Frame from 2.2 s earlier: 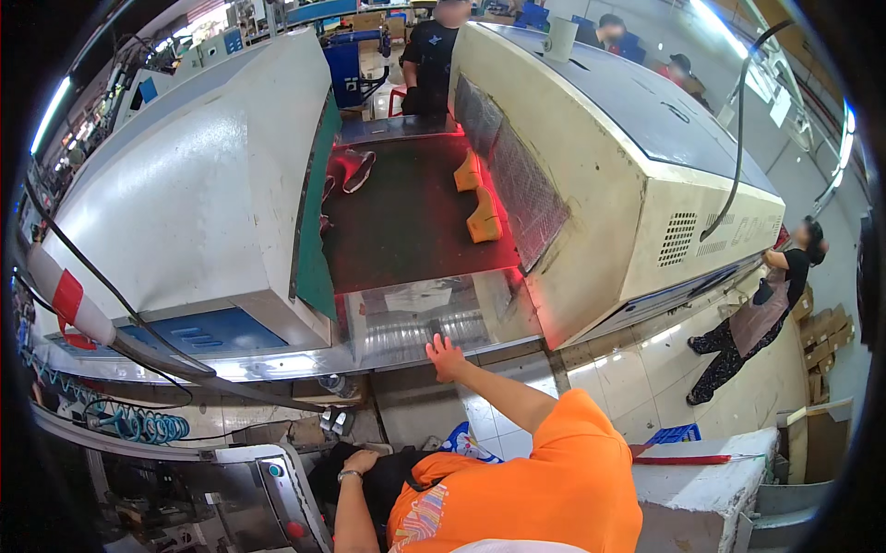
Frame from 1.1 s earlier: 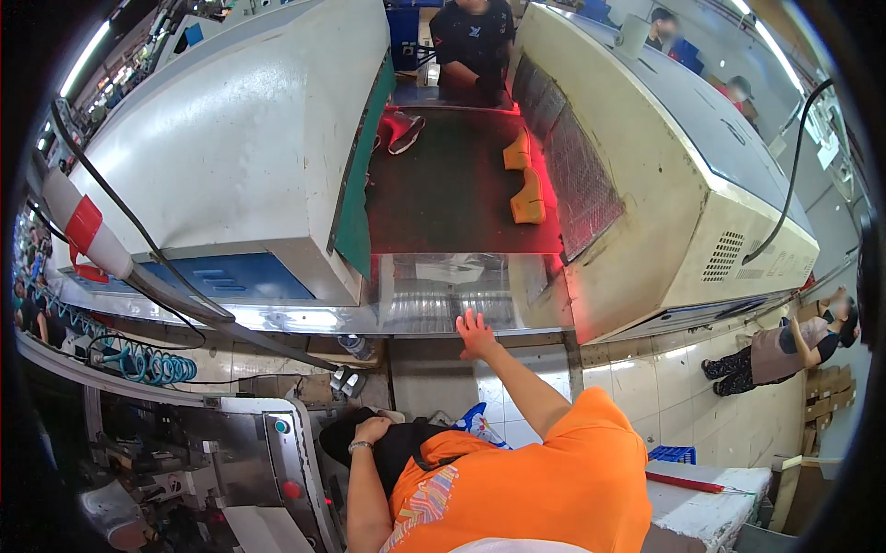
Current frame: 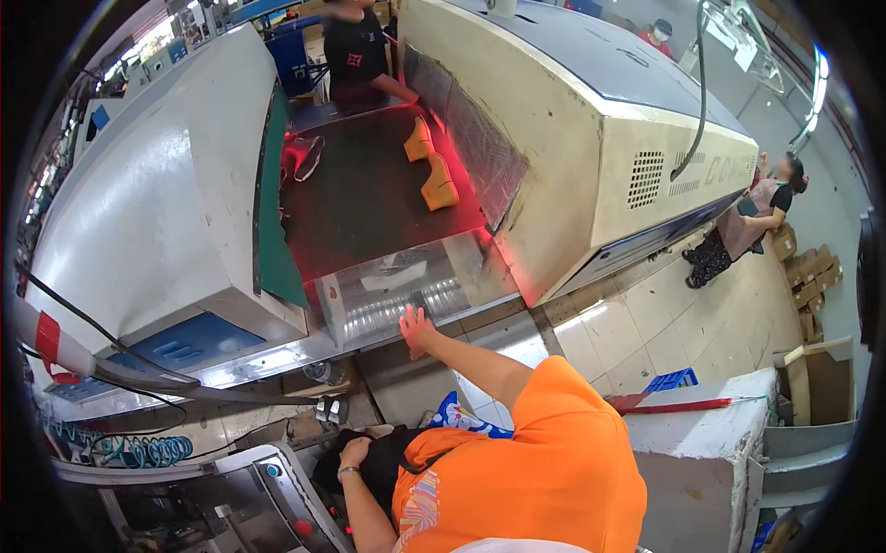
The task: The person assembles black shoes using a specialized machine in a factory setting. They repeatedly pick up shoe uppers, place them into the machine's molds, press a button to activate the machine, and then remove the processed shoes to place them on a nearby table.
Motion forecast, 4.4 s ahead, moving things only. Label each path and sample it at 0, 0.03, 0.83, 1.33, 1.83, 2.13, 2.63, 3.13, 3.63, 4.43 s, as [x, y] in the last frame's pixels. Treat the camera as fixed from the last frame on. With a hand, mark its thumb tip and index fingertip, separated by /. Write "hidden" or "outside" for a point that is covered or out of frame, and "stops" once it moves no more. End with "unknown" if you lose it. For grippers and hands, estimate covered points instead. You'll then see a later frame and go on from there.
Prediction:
left hand: [368, 440]/[370, 441] [367, 440]/[370, 441] [364, 407]/[366, 403] [210, 260]/[177, 238] [213, 253]/[182, 233] [214, 251]/[182, 231] [191, 266]/[156, 259] [157, 261]/[138, 278] [153, 261]/[130, 277] [166, 273]/[142, 288]
right hand: [414, 361]/[403, 317] [414, 361]/[402, 317] [424, 314]/[426, 299] [444, 299]/[448, 287] [442, 295]/[447, 283] [442, 294]/[447, 282] [447, 296]/[449, 283] [452, 294]/[450, 290] [452, 291]/[450, 288] [458, 303]/[454, 298]

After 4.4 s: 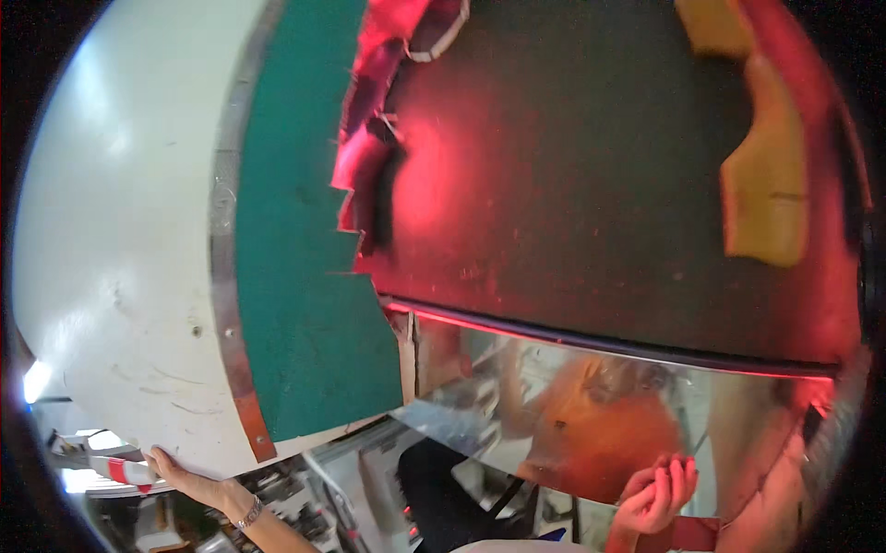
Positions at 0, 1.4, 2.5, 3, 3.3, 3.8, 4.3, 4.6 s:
left hand: [153, 446]/[150, 431] [186, 395]/[135, 392] [187, 401]/[144, 398] [183, 407]/[142, 402] [183, 402]/[136, 398] [184, 402]/[143, 400] [188, 408]/[148, 401] [203, 412]/[149, 399]
right hand: [662, 481]/[665, 469] [669, 435]/[676, 434] [670, 434]/[683, 429] [667, 437]/[677, 437] [668, 440]/[676, 441] [672, 438]/[678, 438] [675, 435]/[683, 433] [681, 422]/[688, 419]

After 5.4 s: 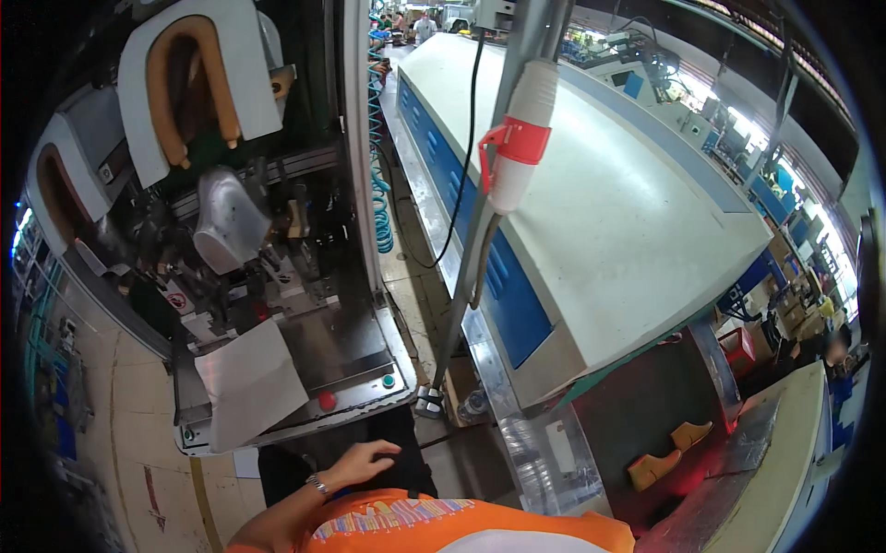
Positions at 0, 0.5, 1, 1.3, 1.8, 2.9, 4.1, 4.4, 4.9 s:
white paper sheet: [252, 383] [252, 383] [252, 383] [252, 385] [231, 411] hidden [206, 424] [178, 444] [121, 446]
left hand: [391, 464]/[398, 452] [312, 468]/[314, 459] [264, 453]/[261, 442] [212, 398]/[212, 401] [200, 426]/[211, 428] [156, 448]/[152, 432] [173, 417]/[173, 402] [156, 399]/[153, 388] [159, 414]/[160, 408]
right hand: [583, 498]/[589, 497] [554, 493]/[567, 487] [395, 371]/[398, 357] [307, 363]/[315, 344] [278, 431]/[267, 404] [372, 359]/[373, 350] [370, 358]/[386, 352] [375, 360]/[391, 354] [376, 361]/[385, 353]

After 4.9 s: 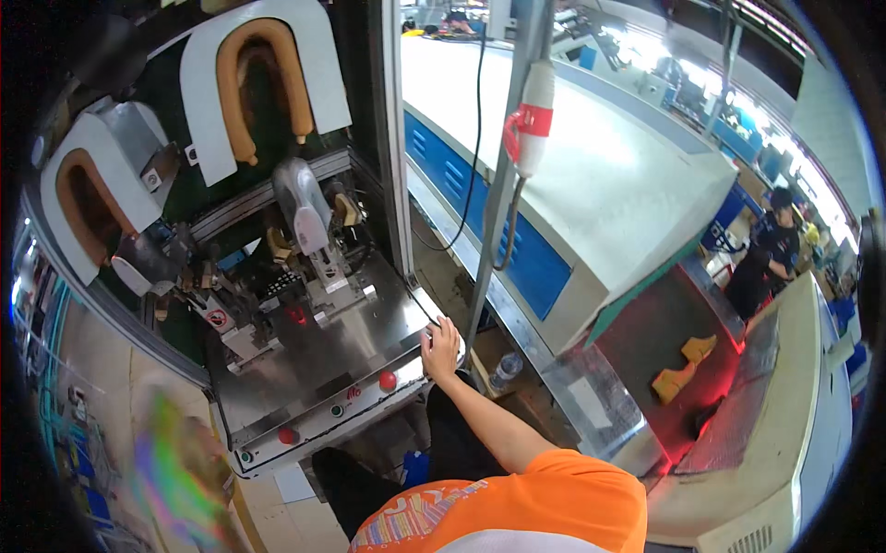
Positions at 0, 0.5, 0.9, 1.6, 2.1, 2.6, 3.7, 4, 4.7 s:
white paper sheet: [180, 477] [312, 515] [272, 541] [316, 461] [346, 357] [371, 416] [328, 427] [243, 474] [227, 397]
left hand: [220, 432]/[217, 427] [266, 467]/[257, 475] [249, 501]/[241, 503] [309, 394]/[296, 388] [361, 346]/[356, 346] [380, 350]/[371, 339] [272, 372]/[273, 376] [221, 444]/[215, 435] [219, 445]/[222, 436]
right hand: [426, 336]/[432, 328] [431, 333]/[436, 324] [430, 327]/[438, 317] [436, 322]/[440, 312] [440, 322]/[445, 310] [437, 326]/[443, 314] [437, 333]/[442, 328] [421, 333]/[428, 328] [522, 386]/[533, 373]

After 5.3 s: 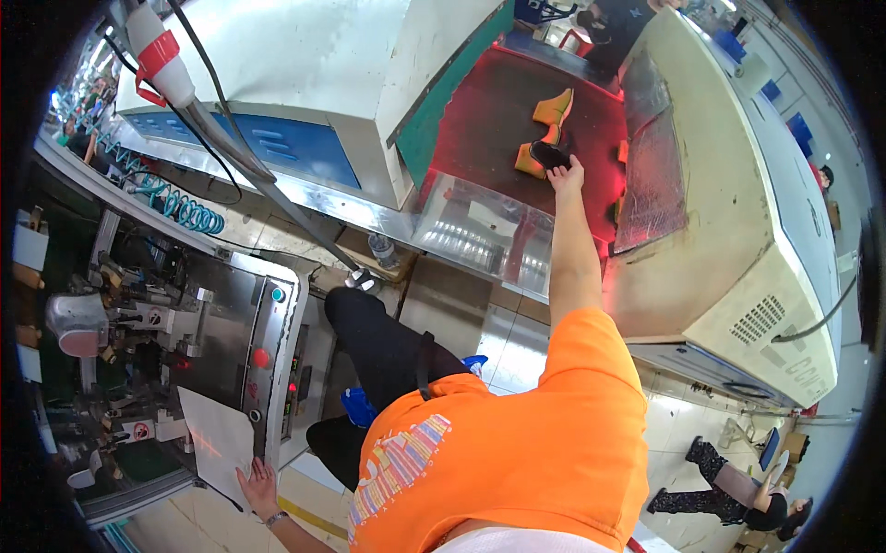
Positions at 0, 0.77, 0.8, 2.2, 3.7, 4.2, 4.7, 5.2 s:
black shoe upper: [550, 155] [550, 119] [548, 116] hidden [197, 402] [260, 385] [146, 533] [139, 521]
left hand: [234, 468]/[249, 461] [297, 453]/[306, 446] [299, 444]/[306, 436] [225, 287]/[215, 260] [226, 307]/[245, 279] [222, 329]/[238, 307] [212, 368]/[223, 345] [207, 363]/[213, 343]
right hand: [571, 156]/[568, 162] [596, 111]/[580, 110] [596, 106]/[578, 105] [291, 367]/[265, 369] [289, 331]/[273, 317] [282, 371]/[279, 363] [239, 408]/[239, 401] [242, 415]/[233, 419]

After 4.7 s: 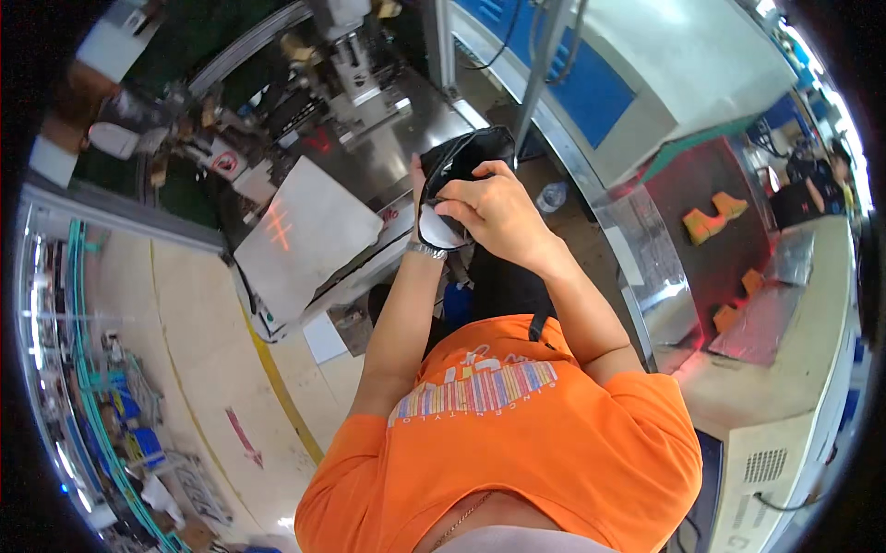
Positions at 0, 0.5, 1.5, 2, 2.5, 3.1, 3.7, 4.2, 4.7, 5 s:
black shoe upper: [457, 180] [451, 165] [457, 153] [476, 182] [446, 171] [425, 168] [444, 165] [477, 171] [499, 185] [488, 176]
left hand: [416, 155]/[462, 147] [410, 148]/[446, 138] [389, 149]/[423, 132] [428, 147]/[494, 131] [385, 144]/[447, 109] [374, 157]/[429, 117] [361, 159]/[402, 133] [411, 165]/[458, 157] [456, 164]/[482, 162] [437, 160]/[475, 155]
right hand: [448, 208]/[449, 202] [442, 217]/[430, 212] [496, 229]/[491, 209] [619, 192]/[595, 171] [579, 198]/[573, 190] [489, 282]/[472, 269] [561, 184]/[557, 167] [493, 251]/[484, 219] [525, 195]/[521, 196] [513, 186]/[503, 184]

